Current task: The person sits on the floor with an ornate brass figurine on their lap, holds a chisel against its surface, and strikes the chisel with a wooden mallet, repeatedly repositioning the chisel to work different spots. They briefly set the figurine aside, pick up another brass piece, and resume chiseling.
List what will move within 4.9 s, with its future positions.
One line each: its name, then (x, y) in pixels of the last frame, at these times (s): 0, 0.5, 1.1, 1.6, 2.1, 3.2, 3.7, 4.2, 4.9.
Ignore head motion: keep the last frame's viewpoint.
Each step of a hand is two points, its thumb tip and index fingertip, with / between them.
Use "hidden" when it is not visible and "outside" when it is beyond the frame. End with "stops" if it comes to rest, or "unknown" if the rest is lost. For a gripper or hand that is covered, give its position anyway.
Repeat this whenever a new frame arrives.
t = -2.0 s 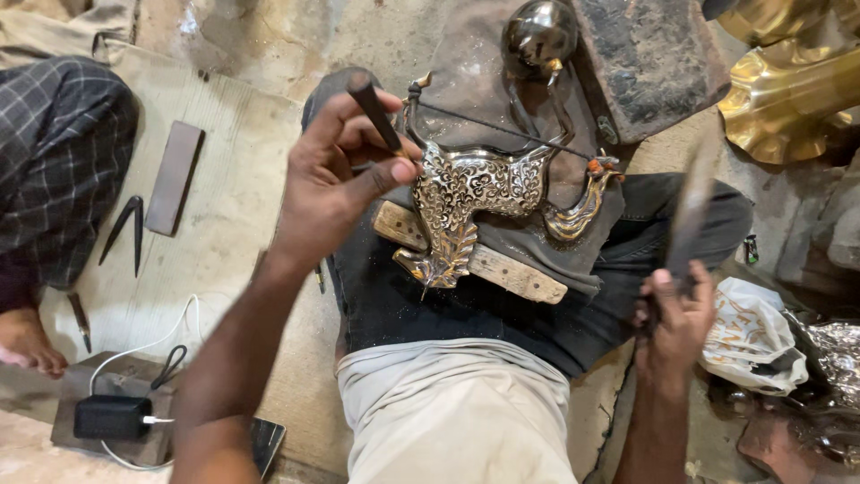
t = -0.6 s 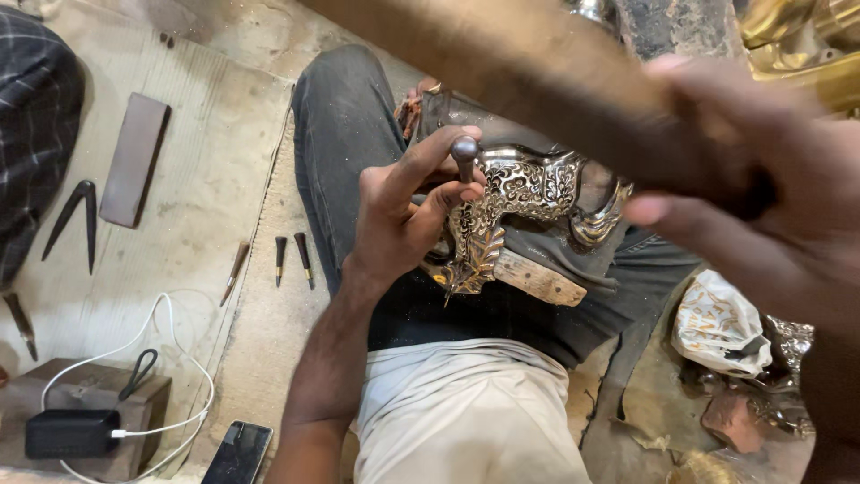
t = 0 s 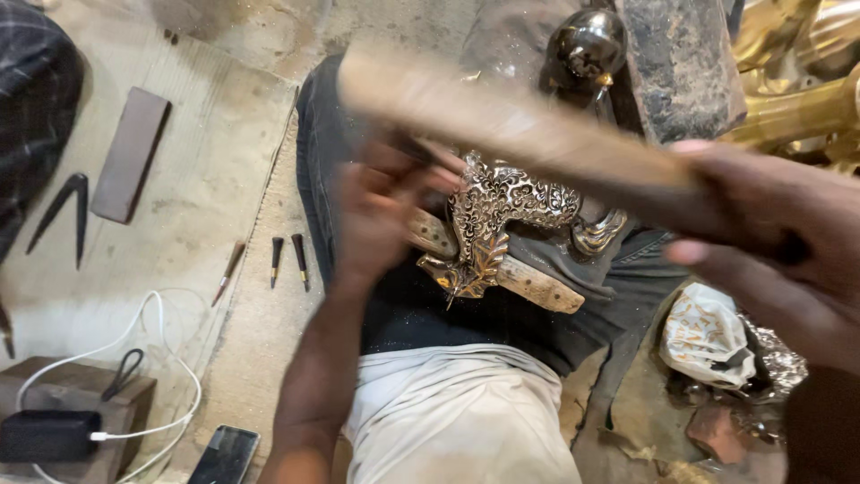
dark metal chisel: (422, 152) (274, 128) (406, 57) (533, 100) (514, 111) hidden hidden outside outside
wooden mallet stick: (564, 148) (741, 199) (650, 234) (760, 121) (610, 95) (679, 231) (703, 218) (701, 220) (686, 215)
black cord with orange ties: (548, 140) (548, 140) (548, 140) (548, 140) hidden (565, 140) (579, 139) (566, 139) (541, 144)
left hand: (439, 168)/(427, 119) (294, 134)/(268, 106) (429, 117)/(417, 52) (513, 145)/(552, 76) (499, 138)/(536, 68) outside outside (538, 40)/outside (532, 9)/outside
right hand: (672, 253)/(683, 152) (662, 247)/(681, 239) (620, 262)/(642, 247) (719, 218)/(779, 174) (676, 209)/(694, 122) (656, 264)/(689, 246) (685, 231)/(711, 218) (671, 232)/(695, 216) (658, 230)/(673, 203)

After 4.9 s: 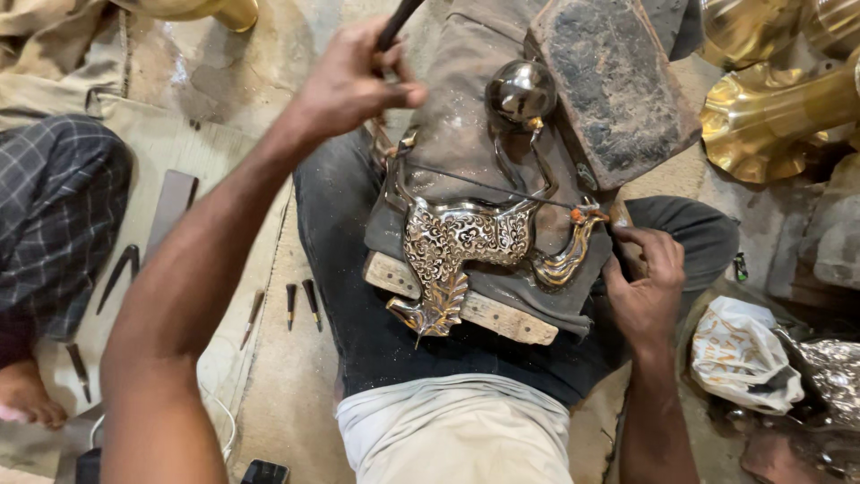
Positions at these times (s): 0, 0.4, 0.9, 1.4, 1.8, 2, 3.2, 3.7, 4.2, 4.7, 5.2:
ornate brass horse figurine: (464, 235) (464, 235) (464, 235) (464, 235) (483, 247) (463, 268) (471, 420) (438, 447) stops
dark metal chisel: (395, 27) (435, 67) outside (453, 134) (550, 233) (537, 252) (450, 357) (395, 328) (479, 395) (508, 396) (520, 397)
wooden mallet stick: (626, 245) (633, 232) (633, 232) (633, 232) (633, 232) (633, 232) (637, 259) (666, 273) (740, 323) (645, 321) (688, 338)
black cord with orange ties: (486, 187) (491, 196) (464, 78) (600, 75) (640, 118) stops
left hand: (428, 86)/(394, 54) (445, 123)/(427, 99) outside (490, 107)/(475, 28) (495, 251)/(512, 214) (482, 269)/(490, 233) (501, 434)/(446, 372) (431, 382)/(402, 354) (469, 438)/(495, 381) (487, 433)/(531, 360) (495, 430)/(543, 370)
right hand: (613, 258)/(620, 231) (619, 239)/(628, 219) (604, 224)/(627, 186) (707, 181)/(744, 171) (642, 194)/(683, 161) (664, 216)/(716, 185) (616, 273)/(660, 241) (663, 275)/(665, 263) (682, 340)/(704, 319) (643, 343)/(662, 307) (651, 310)/(658, 286)

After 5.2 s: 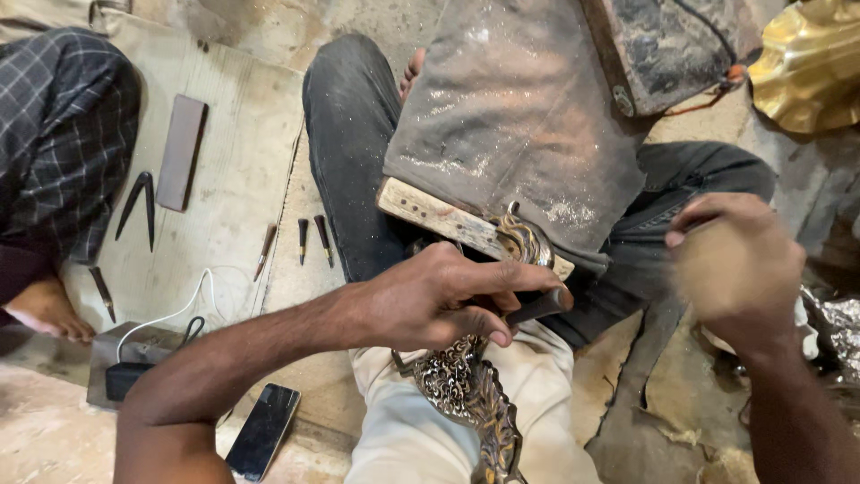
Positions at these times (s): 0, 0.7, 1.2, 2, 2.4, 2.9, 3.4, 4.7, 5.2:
dark metal chisel: (536, 308) (535, 309) (530, 309) (529, 309) (528, 313) (491, 237) (528, 311) stops
wooden mallet stick: (719, 266) (671, 270) (660, 268) (666, 268) (778, 212) (772, 233) (785, 194) (820, 253) (803, 247)
left hand: (508, 340)/(563, 281) (508, 338)/(561, 284) (505, 340)/(559, 280) (504, 342)/(560, 281) (501, 342)/(556, 291) (493, 309)/(529, 234) (495, 343)/(554, 287) (495, 340)/(545, 300) (494, 337)/(543, 295)
right hand: (682, 236)/(694, 208) (674, 226)/(704, 201) (673, 215)/(701, 194) (681, 216)/(707, 194) (684, 215)/(709, 201) (691, 223)/(715, 199) (634, 232)/(671, 225) (703, 227)/(729, 219) (695, 227)/(740, 203)

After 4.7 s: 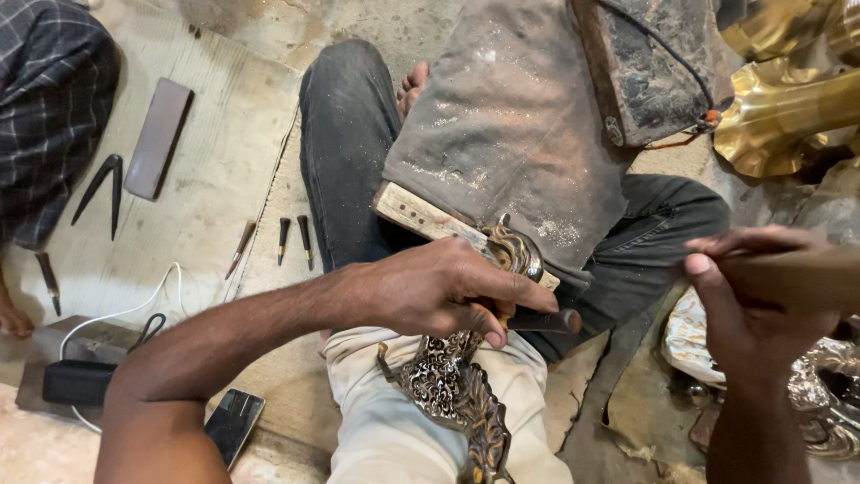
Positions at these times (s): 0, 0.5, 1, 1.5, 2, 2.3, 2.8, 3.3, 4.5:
dark metal chisel: (542, 321) (539, 320) (540, 318) (530, 318) (534, 313) (515, 319) (520, 320) (507, 326) (562, 277)
wooden mallet stick: (793, 278) (783, 272) (711, 297) (662, 304) (739, 297) (649, 302) (785, 280) (656, 319) (672, 231)
left hand: (504, 345)/(555, 308) (503, 342)/(553, 303) (500, 341)/(551, 301) (500, 340)/(550, 301) (496, 336)/(546, 296) (492, 339)/(542, 300) (484, 340)/(532, 302) (476, 345)/(527, 312) (523, 301)/(573, 259)
right hand: (689, 250)/(714, 244) (685, 249)/(727, 230) (701, 248)/(741, 238) (698, 263)/(726, 249) (700, 262)/(740, 244) (702, 267)/(732, 256) (709, 255)/(747, 248) (699, 258)/(734, 249) (666, 266)/(693, 245)

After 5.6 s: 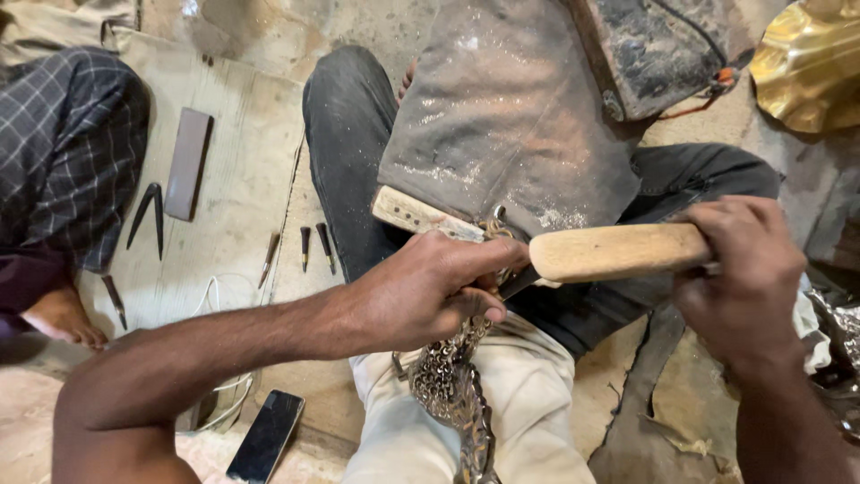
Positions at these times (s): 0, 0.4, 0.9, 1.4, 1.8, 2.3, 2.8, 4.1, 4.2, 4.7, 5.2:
dark metal chisel: (520, 281) (521, 273) (516, 276) (514, 275) (517, 271) (514, 272) (515, 275) (526, 246) (518, 240) (509, 233) (513, 233)
wooden mallet stick: (632, 251) (736, 206) (638, 244) (631, 232) (748, 214) (646, 241) (638, 235) (646, 220) (643, 215) (611, 195) (608, 194)
left hand: (499, 309)/(533, 260) (496, 303)/(531, 255) (494, 305)/(524, 257) (494, 304)/(527, 250) (493, 305)/(521, 252) (493, 307)/(520, 260) (489, 305)/(527, 260) (500, 286)/(530, 233) (503, 285)/(521, 228) (503, 279)/(511, 225) (505, 280)/(512, 226)
right hand: (690, 249)/(695, 214) (691, 239)/(710, 194) (676, 235)/(693, 201) (679, 221)/(694, 204) (683, 215)/(711, 186) (682, 219)/(694, 202) (680, 214)/(699, 186) (646, 246)/(664, 217) (647, 243)/(663, 212) (666, 222)/(665, 189) (670, 218)/(672, 184)

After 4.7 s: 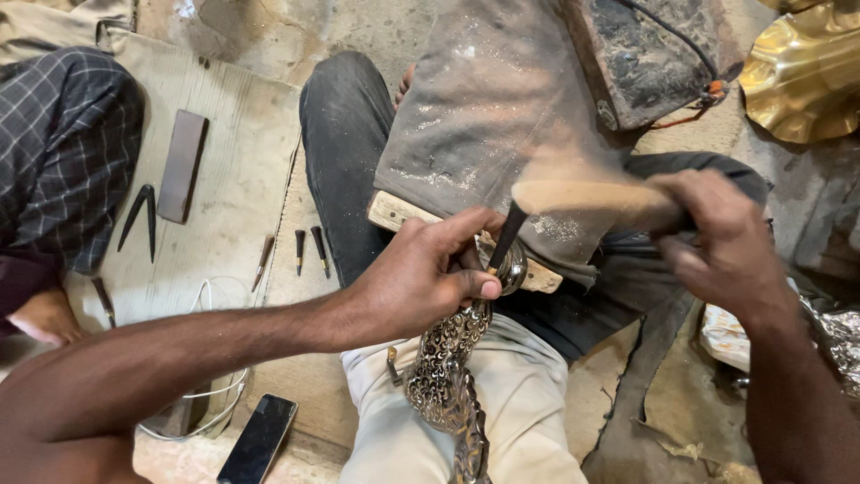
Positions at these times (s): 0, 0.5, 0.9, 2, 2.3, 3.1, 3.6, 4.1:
ornate brass horse figurine: (445, 352) (445, 352) (445, 352) (445, 352) (445, 352) (446, 348) (444, 353) (393, 372)
dark metal chisel: (505, 239) (509, 240) (510, 238) (507, 235) (507, 233) (310, 129) (286, 145) (291, 155)
wooden mallet stick: (605, 202) (602, 201) (681, 139) (659, 154) (599, 203) (568, 309) stops
left hand: (499, 285)/(507, 232) (501, 286)/(509, 232) (501, 286)/(509, 235) (500, 280)/(510, 224) (496, 280)/(504, 226) (340, 135)/(318, 116) (315, 131)/(292, 123) (322, 135)/(295, 126)
right hand: (659, 230)/(658, 197) (663, 226)/(665, 192) (654, 225)/(664, 189) (667, 228)/(664, 175) (674, 234)/(650, 194) (486, 382)/(458, 328) (451, 392)/(404, 331) (406, 435)/(373, 371)

